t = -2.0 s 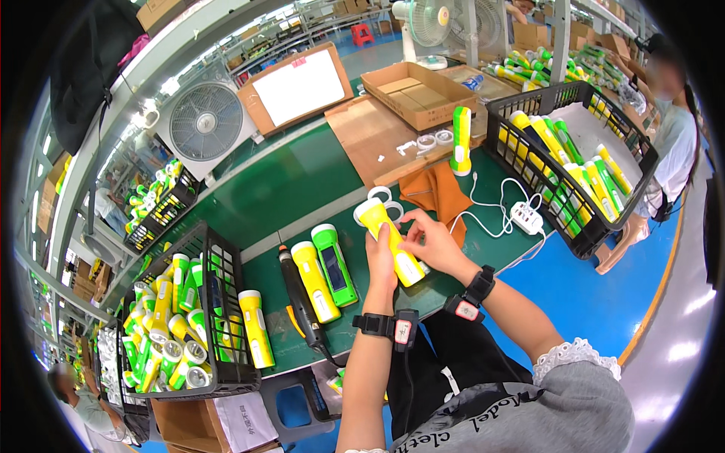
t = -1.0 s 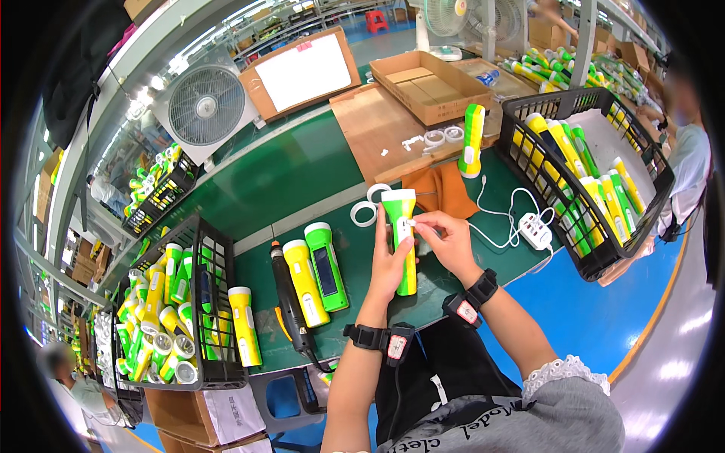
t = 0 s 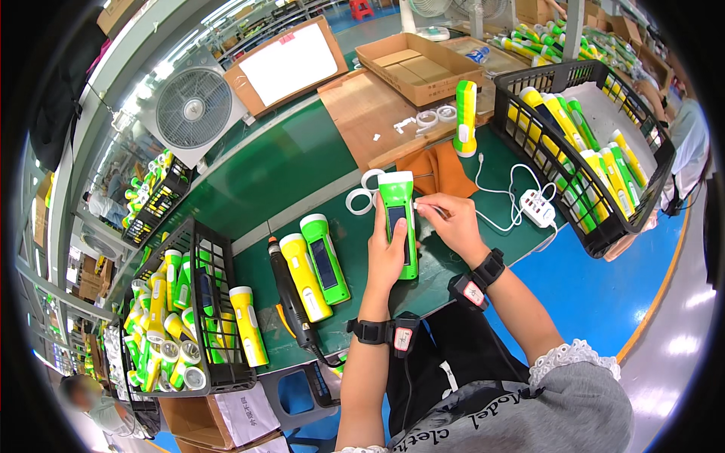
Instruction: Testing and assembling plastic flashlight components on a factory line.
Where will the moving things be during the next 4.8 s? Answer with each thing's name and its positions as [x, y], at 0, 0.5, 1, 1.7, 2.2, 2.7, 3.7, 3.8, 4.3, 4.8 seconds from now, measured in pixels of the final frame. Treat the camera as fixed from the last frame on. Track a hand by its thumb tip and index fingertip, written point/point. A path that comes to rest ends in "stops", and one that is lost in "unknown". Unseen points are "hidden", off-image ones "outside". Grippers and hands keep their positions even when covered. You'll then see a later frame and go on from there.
green and yellow solar flashlight: [400, 225] [399, 224] [371, 219] [390, 219] [389, 209] [390, 220] [416, 214] [418, 215] [402, 220] [410, 219]
left hand: [403, 221]/[384, 195] [405, 218]/[381, 193] [356, 214]/[377, 209] [382, 230]/[347, 199] [417, 223]/[387, 192] [400, 226]/[372, 195] [341, 240]/[369, 224] [339, 245]/[364, 230] [427, 249]/[383, 201] [436, 246]/[401, 201]
right hand: [421, 210]/[419, 203] [419, 206]/[416, 202] [429, 200]/[428, 179] [407, 219]/[395, 205] [408, 220]/[394, 212] [408, 220]/[386, 219] [422, 223]/[414, 200] [422, 224]/[415, 199] [414, 222]/[397, 211] [428, 215]/[395, 215]

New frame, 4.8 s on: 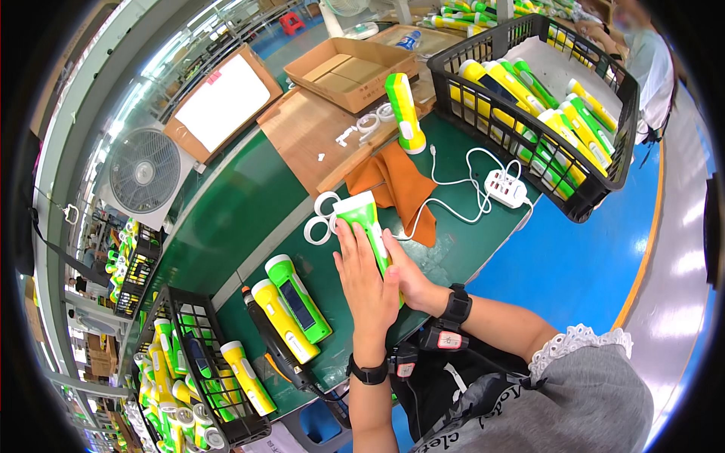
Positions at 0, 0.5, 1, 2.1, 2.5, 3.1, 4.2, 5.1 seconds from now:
green and yellow solar flashlight: [369, 240] [367, 250] [339, 256] [517, 282] [561, 90] [586, 127] hidden hidden
green and yellow solar flashlight: hidden hidden hidden hidden hidden [227, 414] [368, 254] [348, 267]
left hand: [401, 265]/[354, 224] [334, 250]/[359, 234] [325, 254]/[343, 226] [383, 361]/[366, 355] [228, 396]/[215, 383] [204, 419]/[220, 395] [358, 235]/[364, 235] [312, 253]/[320, 239]
right hand: [388, 230]/[356, 236] [383, 232]/[360, 232] [365, 271]/[346, 240] [443, 254]/[446, 231] [571, 114]/[581, 95] [584, 160]/[584, 146] [385, 297]/[381, 272] [407, 297]/[367, 256]

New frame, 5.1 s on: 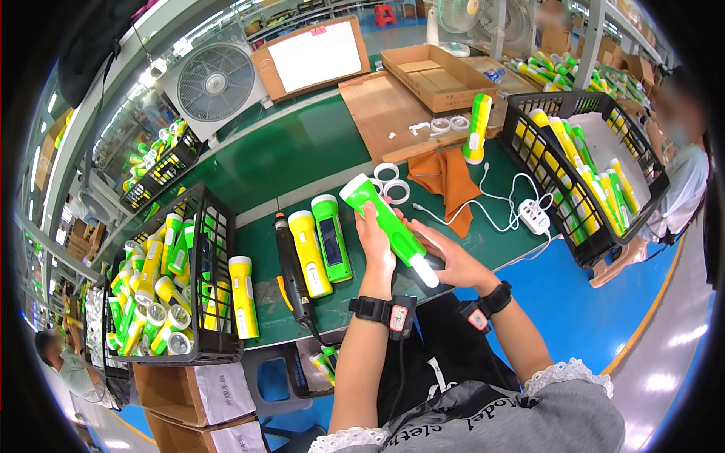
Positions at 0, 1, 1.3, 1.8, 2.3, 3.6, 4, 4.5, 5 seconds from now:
green and yellow solar flashlight: [389, 228] [400, 225] [403, 217] [404, 217] [409, 214] [389, 212] [400, 219] [409, 222] [411, 229]
white charging cable: [488, 217] [487, 219] [488, 212] [491, 211] [497, 209] [468, 188] stops
orange cloth: [446, 179] [446, 179] [446, 179] [446, 179] [446, 179] [446, 179] [446, 179] [446, 179] [437, 212]
left hand: [365, 203]/[374, 195] [388, 207]/[398, 206] [413, 212]/[378, 189] [426, 225]/[386, 185] [429, 220]/[396, 181] [369, 195]/[390, 183] [381, 193]/[406, 195] [395, 193]/[416, 194] [417, 206]/[399, 187]
right hand: [429, 272]/[413, 221] [418, 202]/[416, 201] [419, 199]/[419, 203] [423, 200]/[422, 206] [427, 195]/[430, 204] [435, 167]/[437, 164] [459, 181]/[470, 171] [461, 173]/[461, 162] [423, 189]/[408, 174]

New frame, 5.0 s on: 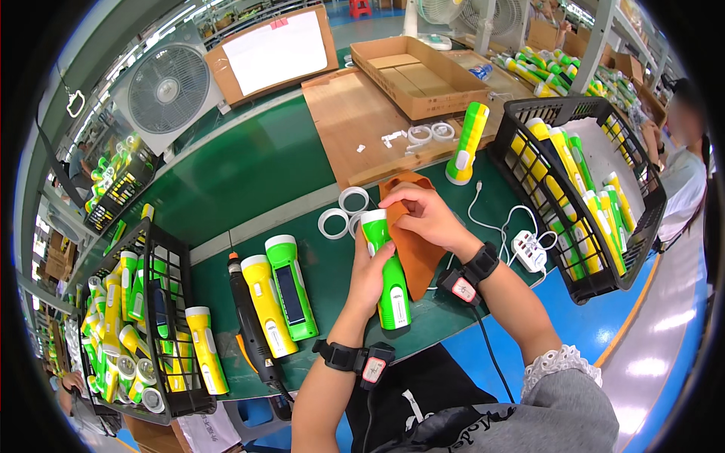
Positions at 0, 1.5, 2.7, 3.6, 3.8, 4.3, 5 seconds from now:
green and yellow solar flashlight: [385, 270] [391, 274] [392, 275] [392, 280] [389, 270] [352, 261] [357, 248]
orange cloth: [416, 245] [427, 252] [429, 253] [426, 255] [419, 248] [429, 204] [429, 204]
left hand: [393, 243]/[370, 216] [402, 250]/[374, 213] [406, 255]/[374, 213] [405, 258]/[376, 216] [392, 245]/[379, 218] [322, 234]/[357, 211] [333, 231]/[347, 200]
right hand: [399, 222]/[381, 204] [404, 226]/[393, 213] [416, 231]/[402, 217] [411, 232]/[406, 220] [408, 209]/[409, 202] [381, 326]/[393, 282] [392, 295]/[390, 261]

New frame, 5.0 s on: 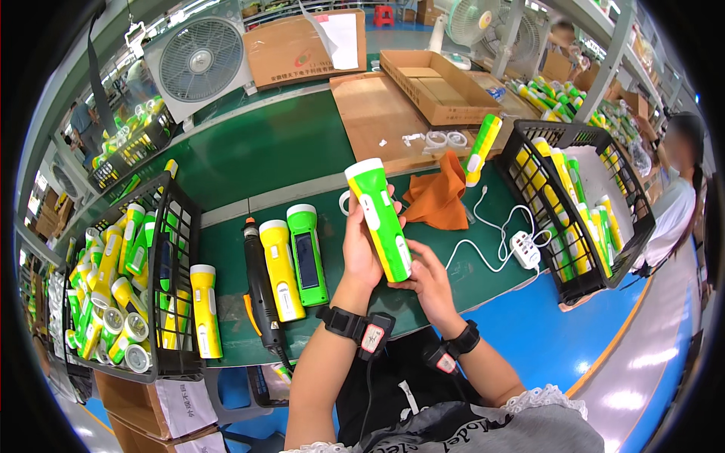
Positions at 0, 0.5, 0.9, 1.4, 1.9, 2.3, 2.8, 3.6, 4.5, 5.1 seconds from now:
green and yellow solar flashlight: [379, 221] [395, 226] [525, 283] [621, 210] [588, 224] [601, 231] stops
green and yellow solar flashlight: hidden hidden hidden hidden [91, 307] [390, 287] [392, 240] [392, 240] [388, 243] [392, 234]
left hand: [359, 203]/[373, 180] [403, 217]/[390, 190] [325, 331]/[325, 310] [148, 337]/[133, 304] [48, 321]/[38, 303] [341, 227]/[379, 226] [391, 210]/[385, 199] [388, 212]/[385, 206] [389, 213]/[378, 190] [404, 219]/[388, 193]
right hand: [403, 271]/[403, 242] [394, 278]/[406, 245] [495, 315]/[498, 295] [616, 228]/[619, 220] [596, 257]/[600, 244] [571, 273]/[573, 243] [408, 266]/[408, 233] [398, 280]/[407, 258] [407, 303]/[411, 243] [416, 245]/[421, 235]

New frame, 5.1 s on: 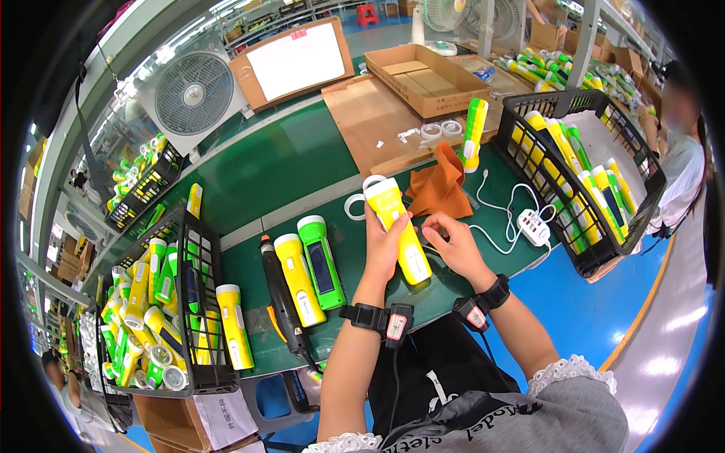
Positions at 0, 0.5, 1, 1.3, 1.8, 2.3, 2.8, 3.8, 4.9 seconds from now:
green and yellow solar flashlight: [398, 231] [397, 229] [405, 225] [397, 226] [399, 234] [400, 233] [365, 230] [383, 222] [379, 219]
white charging cable: [491, 239] [490, 235] [490, 227] stops
left hand: [406, 216]/[389, 193] [403, 213]/[389, 192] [401, 212]/[387, 193] [372, 208]/[395, 199] [391, 208]/[398, 209] [396, 212]/[398, 206] [340, 210]/[363, 189] [381, 225]/[385, 191] [374, 212]/[381, 200]
right hand: [423, 239]/[426, 228] [426, 236]/[429, 234] [415, 208]/[419, 206] [414, 209]/[416, 208] [420, 212]/[419, 211] [417, 212]/[414, 208] [408, 255]/[424, 245] [390, 279]/[422, 273] [397, 260]/[424, 245]

